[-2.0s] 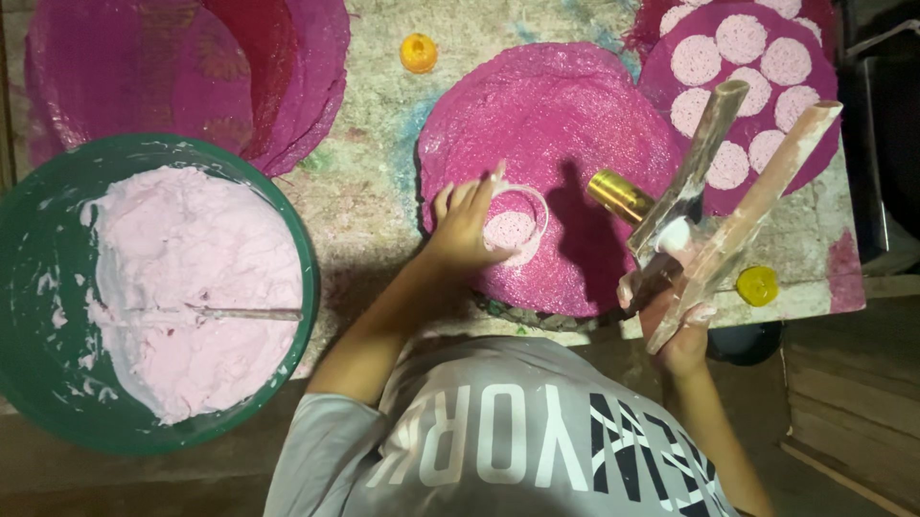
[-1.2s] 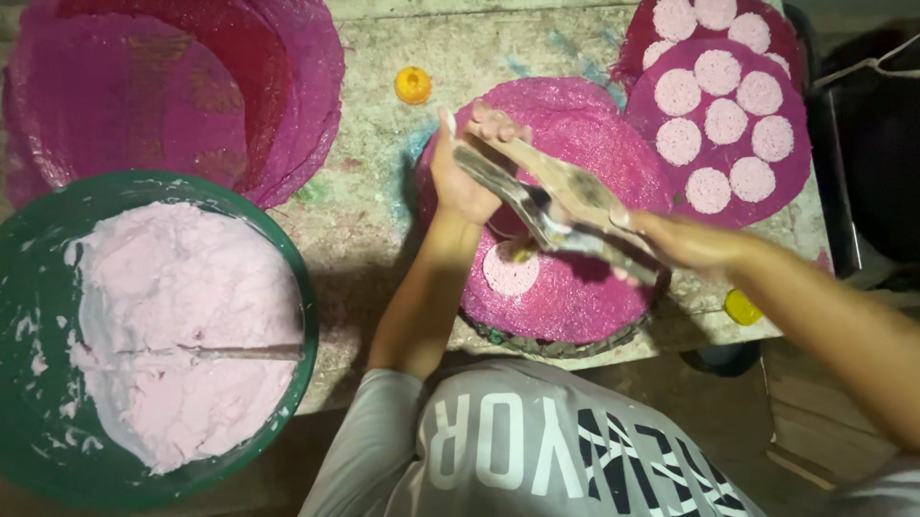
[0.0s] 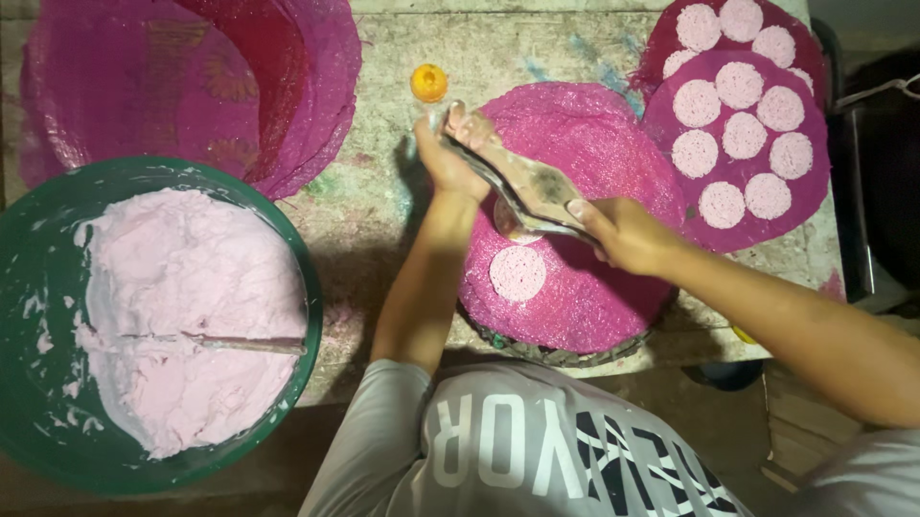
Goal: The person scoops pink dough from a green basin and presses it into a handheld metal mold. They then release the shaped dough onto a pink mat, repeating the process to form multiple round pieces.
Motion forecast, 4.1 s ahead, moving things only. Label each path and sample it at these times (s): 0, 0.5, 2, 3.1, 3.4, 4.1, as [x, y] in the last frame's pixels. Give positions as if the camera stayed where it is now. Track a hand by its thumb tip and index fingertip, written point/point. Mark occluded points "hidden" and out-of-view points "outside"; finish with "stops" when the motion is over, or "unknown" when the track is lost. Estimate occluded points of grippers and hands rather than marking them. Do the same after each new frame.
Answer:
handheld dough press with brass nozzle: [532, 192] [551, 174] [717, 203] [694, 229] [323, 281] [117, 265]
white plastic ring: [519, 218] [519, 218] [522, 201] [577, 149] [536, 164] [536, 164]
left hand: [425, 109]/[452, 129] [429, 85]/[467, 107] [529, 224]/[540, 192] [635, 270]/[639, 195] [196, 219]/[229, 152] [17, 270]/[86, 243]
right hand: [576, 201]/[589, 240] [590, 186]/[600, 214] [731, 255]/[682, 244] [702, 268]/[664, 335] [417, 290]/[408, 282] [124, 301]/[183, 273]

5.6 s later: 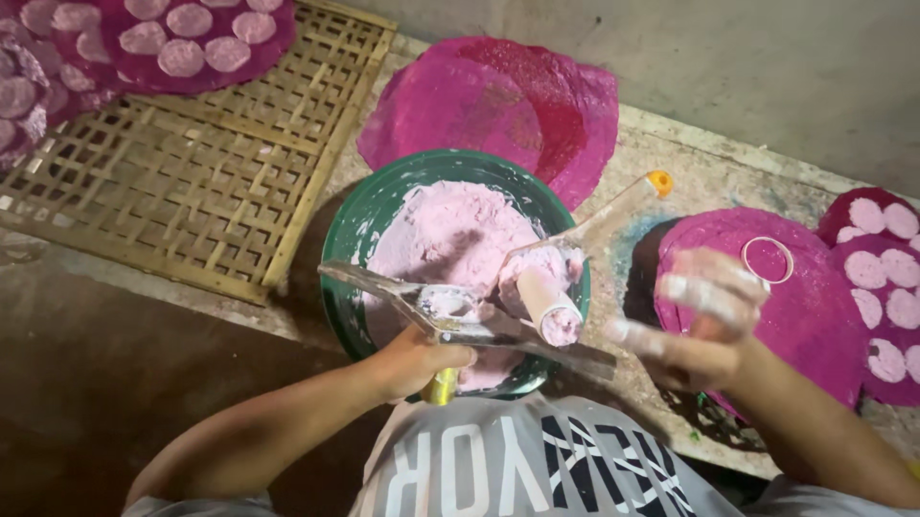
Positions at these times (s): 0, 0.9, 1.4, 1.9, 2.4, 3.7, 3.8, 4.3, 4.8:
handheld dough press with brass nozzle: [474, 309] [476, 308] [369, 275] [363, 269] [450, 292] [448, 284] [443, 290] [441, 275] [397, 212]
dough spatula: hidden hidden [520, 302] [483, 336] [570, 294] [483, 303] [499, 309] [495, 289] [498, 301]
left hand: [467, 358]/[484, 322] [470, 349]/[477, 329] [399, 281]/[377, 259] [390, 275]/[365, 249] [471, 300]/[457, 262] [482, 310]/[476, 275] [482, 309]/[460, 260] [458, 273]/[445, 236] [421, 230]/[373, 177]
right hand: [612, 320]/[612, 325] [634, 311]/[586, 321] [540, 320]/[527, 306] [502, 363]/[472, 332] [607, 302]/[587, 289] [539, 320]/[527, 306] [554, 330]/[537, 311] [555, 332]/[541, 307] [513, 326]/[495, 293]

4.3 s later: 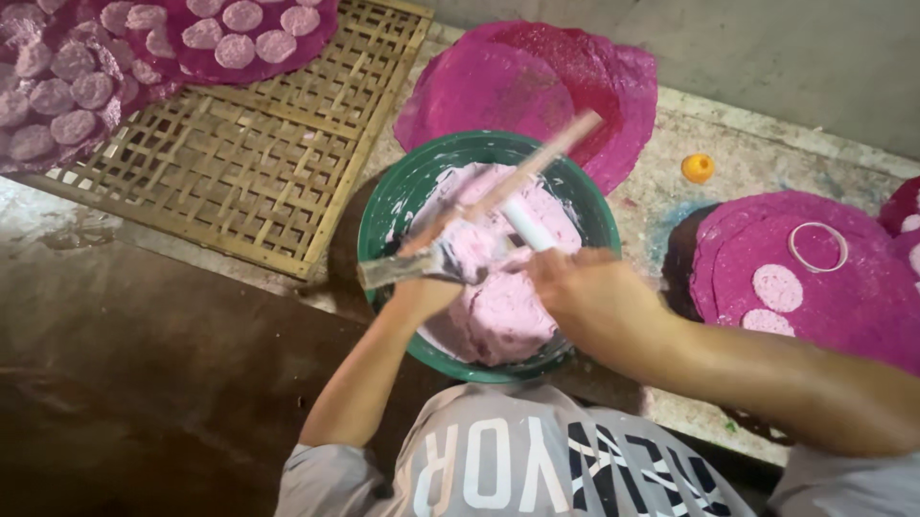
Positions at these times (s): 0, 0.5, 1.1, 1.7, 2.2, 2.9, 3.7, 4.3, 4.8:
handheld dough press with brass nozzle: [463, 247] [420, 184] [474, 184] [610, 263] [824, 410] [899, 369] outside [818, 323] [804, 264]
white plastic ring: [818, 247] [818, 247] [818, 247] [818, 247] [818, 247] [818, 247] [745, 266] [740, 278] [735, 289]
dough spatula: [515, 260] [520, 277] [574, 211] [542, 243] [516, 269] stops
left hand: [480, 244]/[467, 209] [443, 201]/[398, 150] [444, 191]/[440, 135] [565, 307]/[578, 303] [744, 404]/[767, 366] [738, 235]/[722, 216] [726, 302]/[736, 286] [761, 208]/[814, 219] [712, 194]/[728, 191]
right hand: [573, 298]/[559, 273] [532, 297]/[515, 265] [591, 229]/[570, 204] [663, 246]/[633, 171] [889, 461]/outside outside/[869, 396] outside [918, 380]/[805, 385] [871, 300]/[829, 342]

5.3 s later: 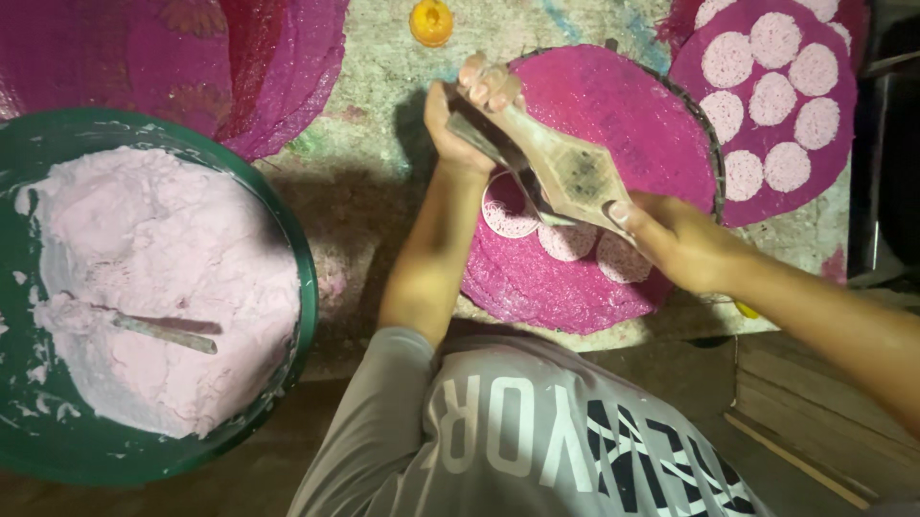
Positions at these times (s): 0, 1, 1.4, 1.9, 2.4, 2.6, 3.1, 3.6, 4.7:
handheld dough press with brass nozzle: [561, 175] [550, 170] [613, 169] [774, 193] [616, 176] [592, 137] [586, 132] [567, 139] [637, 96]
white plastic ring: [510, 207] [510, 207] [510, 209] [547, 156] [539, 164] stops
left hand: [434, 85]/[462, 92] [432, 64]/[462, 73] [496, 199]/[505, 138] [542, 205]/[548, 93] [496, 49]/[575, 48] [453, 24]/[501, 53] [468, 34]/[498, 67] [456, 21]/[486, 59] [507, 110]/[509, 100]
right hand: [619, 208]/[607, 216] [597, 203]/[592, 220] [684, 260]/[624, 215] [828, 277]/[760, 210] [670, 202]/[631, 233] [645, 160]/[644, 213] [639, 155]/[641, 180] [618, 154]/[619, 194] [674, 145]/[652, 168]

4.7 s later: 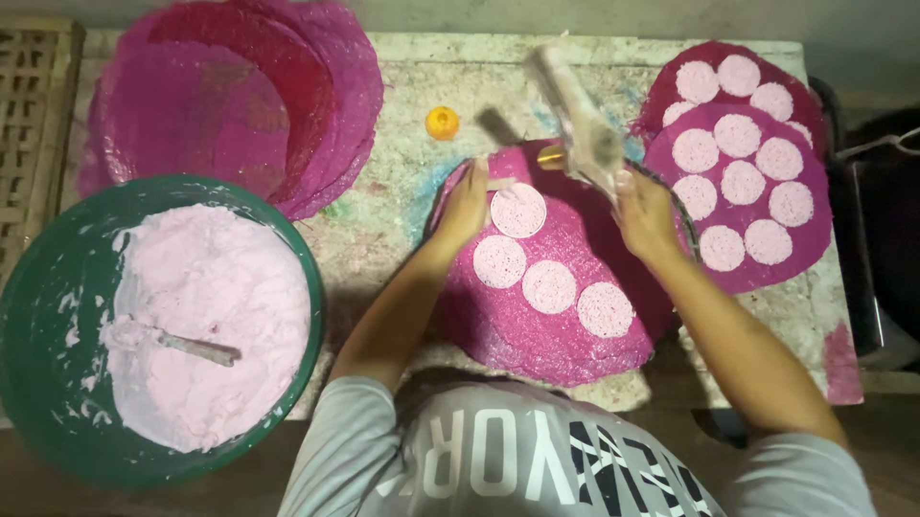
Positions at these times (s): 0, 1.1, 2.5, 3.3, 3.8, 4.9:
handheld dough press with brass nozzle: [586, 141] [633, 251] outside [167, 362] [183, 363] outside
dough spatula: [197, 349] [197, 349] [197, 349] hidden hidden [201, 400]
left hand: [481, 163]/[489, 158] [615, 309]/[647, 204] [99, 498]/[131, 446] [177, 419]/[189, 401] [186, 412]/[192, 374] [2, 379]/outside
right hand: [624, 176]/[614, 200] [661, 310]/[671, 287] outside [154, 420]/[84, 467] [192, 410]/[90, 447] [223, 416]/[189, 403]

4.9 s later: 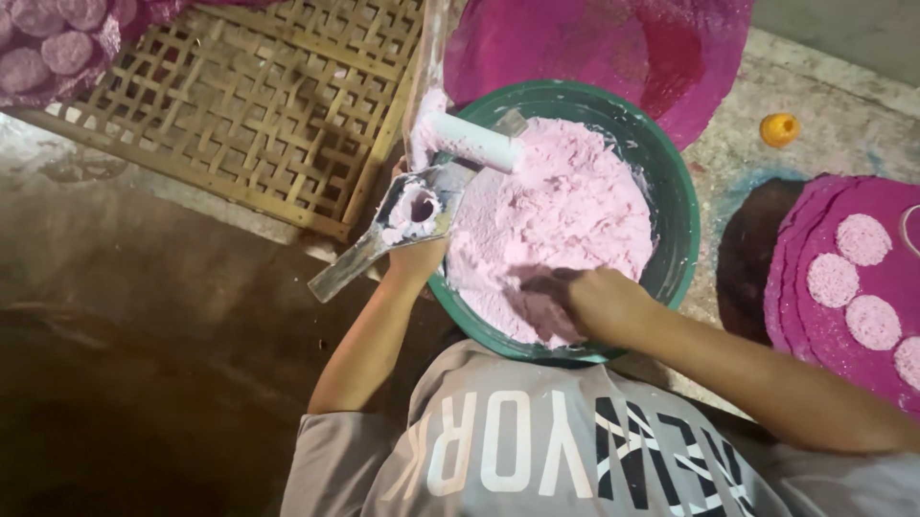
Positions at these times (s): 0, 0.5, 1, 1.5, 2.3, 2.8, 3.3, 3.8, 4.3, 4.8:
handheld dough press with brass nozzle: [420, 194] [476, 214] [482, 204] [490, 215] [462, 182] [463, 177] [459, 122] [426, 75] [697, 265] [897, 392]
dough spatula: [543, 284] [638, 241] [575, 232] [533, 226] [603, 180] [592, 214] [562, 209] [539, 241] [593, 257] [680, 283]
left hand: [454, 193]/[435, 176] [509, 218]/[494, 173] [500, 223]/[486, 173] [506, 223]/[507, 172] [484, 184]/[469, 130] [483, 183]/[465, 135] [480, 129]/[440, 68] [454, 89]/[440, 75] [639, 308]/[657, 283] [833, 415]/[845, 392]
right hand: [561, 305]/[532, 282] [673, 260]/[645, 234] [629, 260]/[603, 237] [580, 244]/[564, 220] [673, 222]/[652, 190] [633, 248]/[600, 222] [569, 230]/[559, 198] [548, 259]/[534, 227] [862, 219]/[803, 134] outside

